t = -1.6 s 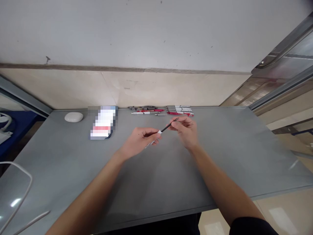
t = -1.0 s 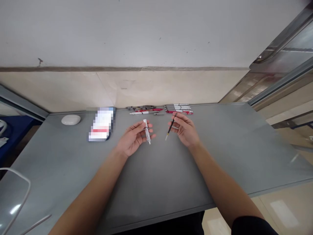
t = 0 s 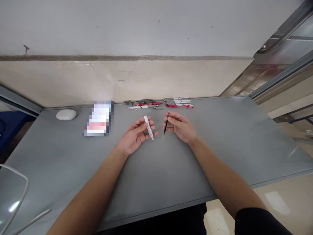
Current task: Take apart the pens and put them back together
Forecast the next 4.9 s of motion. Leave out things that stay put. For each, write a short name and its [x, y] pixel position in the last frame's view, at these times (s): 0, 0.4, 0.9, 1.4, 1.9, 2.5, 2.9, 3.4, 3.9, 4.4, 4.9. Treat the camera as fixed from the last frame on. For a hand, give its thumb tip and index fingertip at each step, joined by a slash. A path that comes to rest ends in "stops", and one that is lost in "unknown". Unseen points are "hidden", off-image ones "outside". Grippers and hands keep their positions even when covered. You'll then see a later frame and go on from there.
left hand: [148, 124]/[150, 118] [149, 125]/[149, 120] [150, 126]/[148, 120] [148, 123]/[144, 120] [146, 123]/[142, 118] [145, 122]/[142, 119] [145, 122]/[142, 120] [144, 122]/[143, 120] [144, 122]/[147, 116] [145, 123]/[146, 117] [148, 125]/[145, 120]
right hand: [170, 118]/[166, 115] [168, 119]/[166, 116] [167, 120]/[168, 118] [168, 118]/[171, 117] [170, 117]/[174, 117] [169, 118]/[172, 117] [170, 118]/[171, 116] [168, 119]/[168, 117] [166, 122]/[164, 118] [166, 121]/[163, 119] [172, 115]/[173, 113]

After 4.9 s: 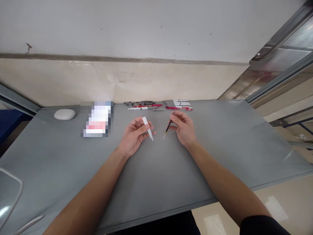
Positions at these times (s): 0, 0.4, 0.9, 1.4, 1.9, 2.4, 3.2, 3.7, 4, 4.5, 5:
white pen barrel: [148, 128] [149, 128] [147, 128] [145, 126] [146, 126] [149, 127] [149, 128] [153, 128] [159, 124] [163, 127] [160, 127]
black ink refill: [168, 126] [167, 126] [164, 131] [166, 132] [165, 130] [166, 128] [164, 131] [166, 127] [173, 122] [178, 117] [169, 121]
left hand: [149, 126]/[146, 121] [150, 127]/[147, 120] [146, 124]/[144, 119] [144, 122]/[142, 119] [145, 123]/[141, 119] [151, 128]/[147, 121] [151, 127]/[150, 121] [156, 126]/[154, 120] [164, 128]/[163, 122] [169, 131]/[169, 132] [164, 129]/[162, 135]
right hand: [172, 116]/[173, 115] [170, 117]/[171, 116] [168, 122]/[165, 118] [169, 122]/[165, 119] [167, 122]/[166, 119] [168, 120]/[168, 118] [167, 122]/[165, 119] [171, 117]/[170, 116] [180, 112]/[180, 111] [189, 109]/[189, 109] [174, 115]/[174, 116]

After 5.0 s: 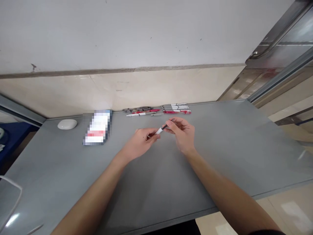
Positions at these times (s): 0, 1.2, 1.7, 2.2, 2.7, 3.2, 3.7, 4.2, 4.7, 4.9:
white pen barrel: [156, 133] [140, 132] [141, 132] [139, 132] [138, 132] [138, 132] [141, 127] stops
black ink refill: [164, 127] [139, 118] [140, 118] [138, 117] [136, 117] [136, 117] [145, 118] [151, 122] [153, 123] [154, 123]
gray pen grip section: [156, 115] [156, 115] [155, 115] [153, 104] [156, 119] [159, 120] [158, 120] [166, 114] [171, 112] [172, 113]
left hand: [159, 135]/[159, 141] [141, 127]/[144, 126] [142, 128]/[145, 126] [141, 127]/[144, 126] [139, 128]/[142, 125] [140, 127]/[142, 125] [145, 128]/[147, 127] [143, 128]/[145, 132] [144, 129]/[147, 129] [145, 128]/[148, 129]
right hand: [169, 121]/[169, 121] [158, 113]/[157, 114] [161, 113]/[158, 116] [155, 109]/[153, 102] [157, 121]/[155, 114] [159, 118]/[157, 116] [159, 119]/[159, 116] [166, 114]/[168, 107] [173, 111]/[177, 109] [172, 112]/[176, 111]

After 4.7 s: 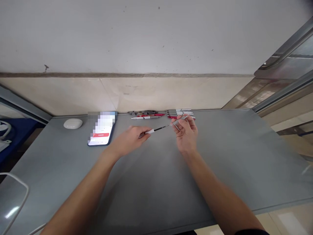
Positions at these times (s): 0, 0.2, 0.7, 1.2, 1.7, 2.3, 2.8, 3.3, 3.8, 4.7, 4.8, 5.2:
white pen barrel: [148, 133] [149, 132] [152, 133] [154, 134] [155, 134] [154, 142] [156, 138] [156, 140] [155, 141] [154, 139] [159, 135] [158, 134]
gray pen grip section: [178, 120] [178, 121] [175, 122] [169, 125] [167, 126] [172, 129] [170, 128] [171, 129] [171, 129] [170, 128] stops
left hand: [150, 135]/[153, 134] [151, 134]/[153, 134] [154, 136]/[155, 137] [157, 136]/[154, 142] [158, 137]/[155, 143] [163, 140]/[161, 148] [160, 138]/[160, 145] [163, 139]/[160, 147] [164, 137]/[162, 146] [162, 137]/[162, 144] [162, 137]/[162, 141] [162, 135]/[161, 141]
right hand: [180, 119]/[184, 117] [179, 120]/[183, 119] [176, 122]/[180, 119] [169, 125]/[173, 121] [169, 125]/[172, 124] [174, 125]/[176, 124] [173, 124]/[174, 122] [174, 123]/[176, 123] [174, 124]/[176, 124] [172, 124]/[175, 123] [172, 124]/[175, 123] [174, 123]/[176, 121]

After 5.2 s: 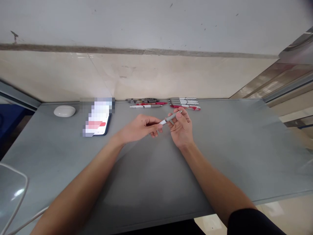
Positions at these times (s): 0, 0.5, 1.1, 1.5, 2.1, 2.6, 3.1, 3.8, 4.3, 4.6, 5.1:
white pen barrel: [159, 125] [157, 131] [157, 128] [160, 124] [157, 127] [157, 124] [161, 122] [159, 124] [156, 130] [160, 127] [158, 129]

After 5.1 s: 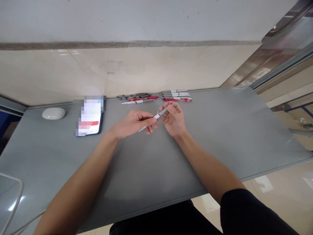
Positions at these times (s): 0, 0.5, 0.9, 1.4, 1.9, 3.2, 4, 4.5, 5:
white pen barrel: [150, 123] [149, 123] [149, 125] [149, 124] [152, 121] [155, 119] [155, 121] [149, 115] [149, 111]
gray pen grip section: [165, 110] [165, 109] [165, 111] [165, 110] [166, 110] [167, 110] [167, 114] [145, 92] [125, 104]
left hand: [157, 120]/[156, 127] [157, 121]/[156, 127] [157, 121]/[156, 129] [156, 120]/[156, 129] [158, 119]/[155, 128] [159, 119]/[155, 128] [158, 121]/[155, 131] [149, 108]/[152, 107] [145, 110]/[147, 111]
right hand: [168, 105]/[169, 105] [169, 105]/[170, 104] [169, 105]/[171, 106] [169, 106]/[170, 104] [169, 104]/[171, 105] [170, 105]/[172, 105] [170, 108]/[173, 108] [165, 107]/[163, 108] [157, 116]/[155, 111]

